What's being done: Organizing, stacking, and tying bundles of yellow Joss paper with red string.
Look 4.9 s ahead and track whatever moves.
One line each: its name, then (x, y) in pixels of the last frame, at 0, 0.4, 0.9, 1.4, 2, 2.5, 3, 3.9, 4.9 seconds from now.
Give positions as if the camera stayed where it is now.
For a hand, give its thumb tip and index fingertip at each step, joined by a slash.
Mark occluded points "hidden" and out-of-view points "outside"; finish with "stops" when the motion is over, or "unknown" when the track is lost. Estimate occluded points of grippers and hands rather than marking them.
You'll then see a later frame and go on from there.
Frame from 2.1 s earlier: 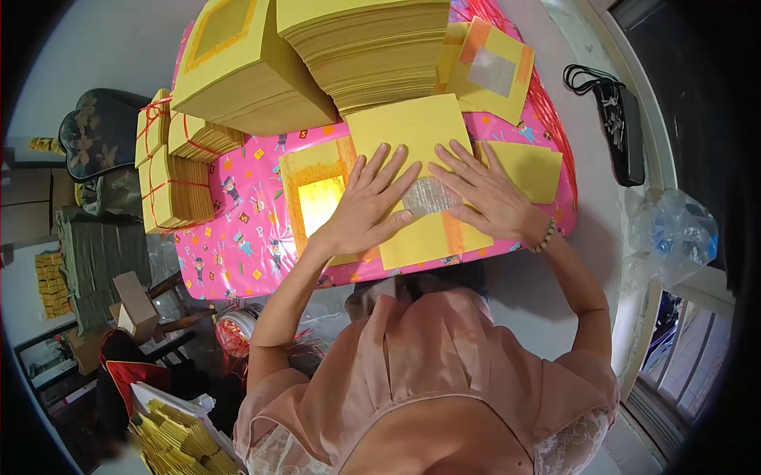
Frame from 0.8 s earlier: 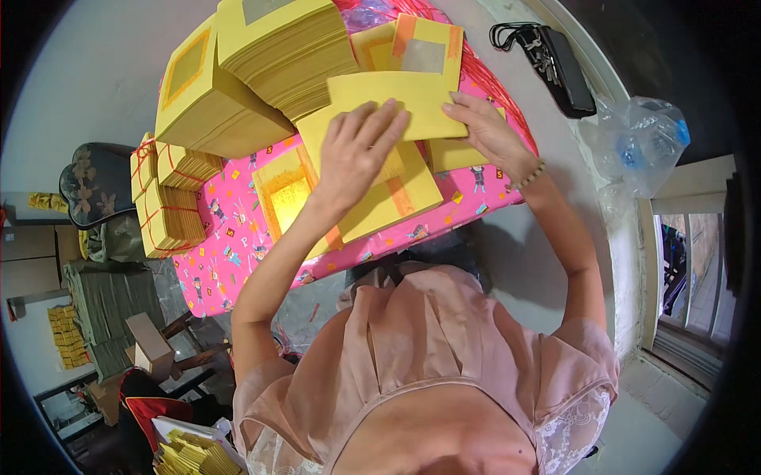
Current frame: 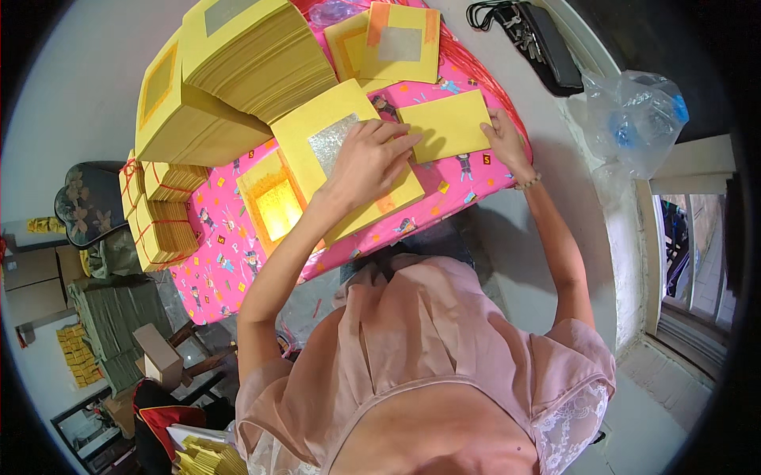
yellow joss paper with silver foil: (337, 147) (337, 147) (337, 147) (337, 147) (337, 147) (337, 147) (343, 157) (341, 154) (331, 125)
left hand: (399, 159)/(416, 137) (429, 152)/(439, 140) (437, 159)/(438, 134) (439, 158)/(444, 128) (443, 156)/(437, 138) (376, 222)/(362, 195) (367, 220)/(358, 212) (360, 209)/(354, 204) (376, 182)/(352, 127)
right hand: (480, 124)/(481, 113) (476, 124)/(481, 119) (477, 124)/(484, 117) (476, 121)/(482, 116) (459, 144)/(457, 118) (424, 197)/(415, 172) (411, 193)/(413, 185) (408, 194)/(397, 178) (338, 92)/(338, 80)

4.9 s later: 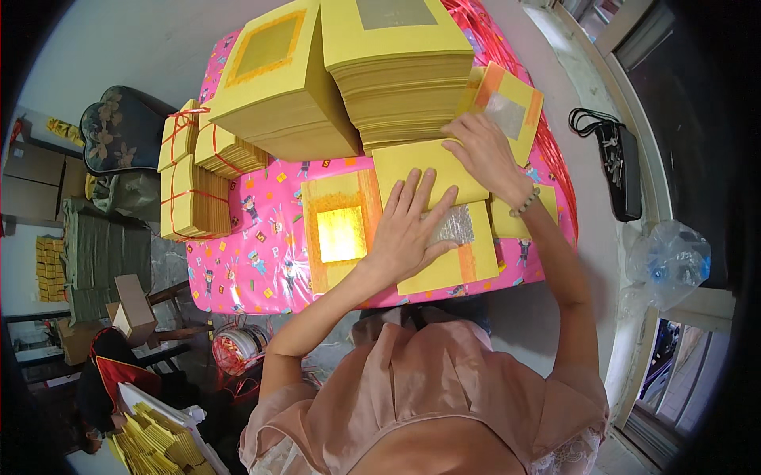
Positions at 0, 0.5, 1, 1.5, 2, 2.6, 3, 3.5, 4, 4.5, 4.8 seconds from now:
yellow joss paper with silver foil: (430, 173) (429, 177) (430, 177) (428, 173) (428, 171) (427, 171) (427, 168) (484, 168) (517, 199) (517, 202) (522, 207)
left hand: (454, 245)/(455, 187) (452, 243)/(453, 189) (452, 243)/(452, 190) (452, 243)/(450, 192) (450, 243)/(448, 193) (433, 242)/(432, 192) (428, 213)/(436, 176) (459, 201)/(488, 176) (449, 233)/(471, 208) (440, 242)/(452, 218) (439, 284)/(435, 253)
right hand: (448, 144)/(450, 131) (425, 154)/(422, 142) (424, 154)/(423, 143) (457, 229)/(453, 190) (456, 254)/(456, 197) (460, 236)/(448, 201) (466, 201)/(461, 179) (521, 181)/(513, 166) (547, 215)/(548, 201) (543, 217)/(553, 204) (550, 214)/(559, 197)

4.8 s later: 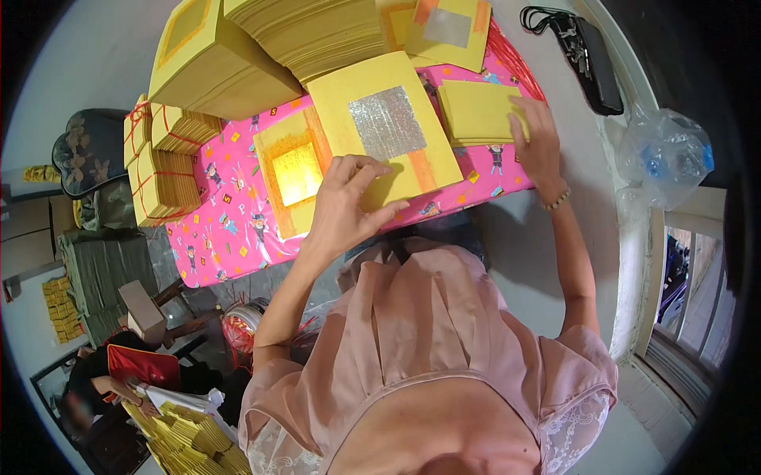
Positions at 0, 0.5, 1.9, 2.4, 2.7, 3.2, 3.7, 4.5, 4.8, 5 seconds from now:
yellow joss paper with silver foil: (385, 125) (384, 127) (366, 110) (364, 88) (369, 93) (371, 97) (366, 92) stops
left hand: (400, 202)/(387, 169) (398, 202)/(387, 185) (384, 176)/(379, 145) (413, 150)/(393, 97) unknown
right hand: (516, 115)/(522, 95) (451, 187)/(451, 172) (431, 132)/(428, 119) (390, 61)/(394, 52) (379, 65)/(380, 53) (366, 78)/(361, 66) (368, 74)/(361, 58) (397, 122)/(401, 115) (400, 121)/(405, 112) (398, 121)/(408, 114)

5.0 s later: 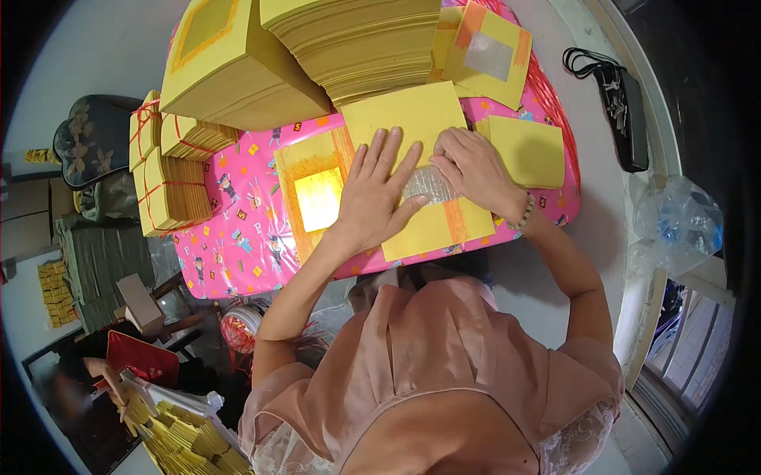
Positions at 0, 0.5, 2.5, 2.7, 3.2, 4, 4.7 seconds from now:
yellow joss paper with silver foil: (404, 125) (406, 125) (515, 154) (518, 153) (524, 155) stops
yellow joss paper with silver foil: (433, 208) (433, 208) (433, 208) (433, 208) (433, 208) (425, 170) (425, 169)
left hand: (423, 198)/(418, 144) (419, 194)/(412, 141) (487, 176)/(494, 165) (490, 172)/(494, 163) (456, 215)/(461, 194) (429, 247)/(416, 230) (426, 235)/(414, 231)
right hand: (436, 159)/(446, 153) (439, 164)/(438, 140) (545, 164)/(554, 146) (512, 170)/(522, 141) (515, 170)/(522, 141) (482, 228)/(480, 214) (482, 219)/(481, 213)

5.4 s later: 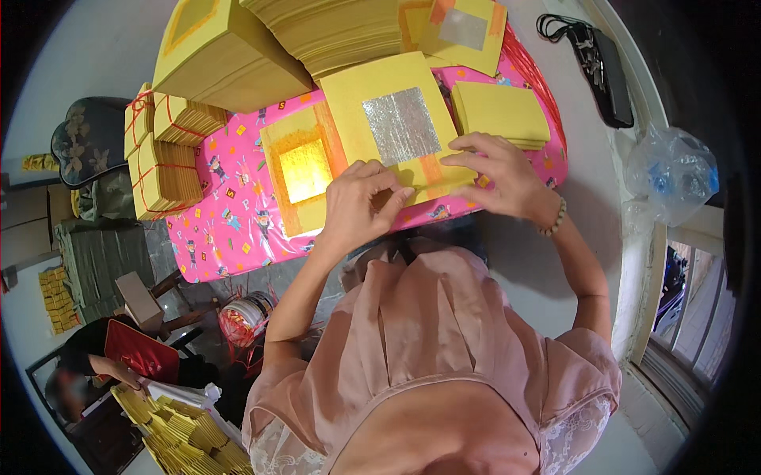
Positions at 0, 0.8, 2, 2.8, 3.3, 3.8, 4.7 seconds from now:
yellow joss paper with silver foil: (400, 127) (385, 88) (386, 93) (382, 92) (381, 92) (382, 94) (461, 68)
left hand: (407, 194)/(395, 192) (425, 164)/(419, 111) (423, 157)/(411, 106) (422, 157)/(412, 112) (398, 161)/(389, 114) (395, 158)/(387, 113) (427, 99)/(451, 73)
right hand: (459, 184)/(457, 169) (412, 61)/(409, 48) (386, 77)/(381, 65) (422, 120)/(424, 115) (422, 119)/(430, 112) (419, 124)/(427, 113) (514, 92)/(503, 79)

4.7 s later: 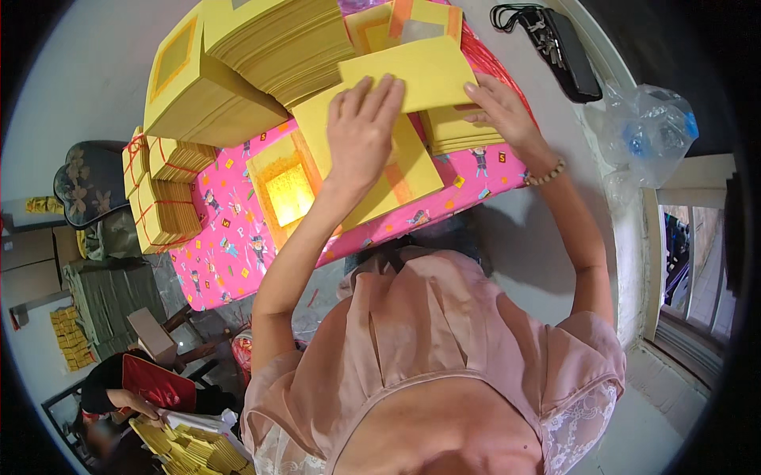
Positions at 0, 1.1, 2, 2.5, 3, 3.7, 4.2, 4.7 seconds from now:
yellow joss paper with silver foil: (410, 76) (462, 113) (455, 111) stops
yellow joss paper with silver foil: (392, 170) (392, 170) (392, 170) (356, 148) (356, 148) (350, 144) (337, 111) (340, 111)
left hand: (383, 112)/(400, 83) (445, 145)/(449, 134) (384, 209)/(374, 182) (381, 217)/(374, 200) (381, 207)/(372, 206) (373, 193)/(366, 190) (399, 174)/(380, 127) (395, 163)/(371, 116)
right hand: (466, 87)/(457, 78) (504, 121)/(506, 107) (451, 158)/(444, 133) (432, 191)/(427, 180) (425, 182)/(432, 176) (424, 178)/(421, 162) (373, 80)/(380, 73) (360, 83)/(360, 73)

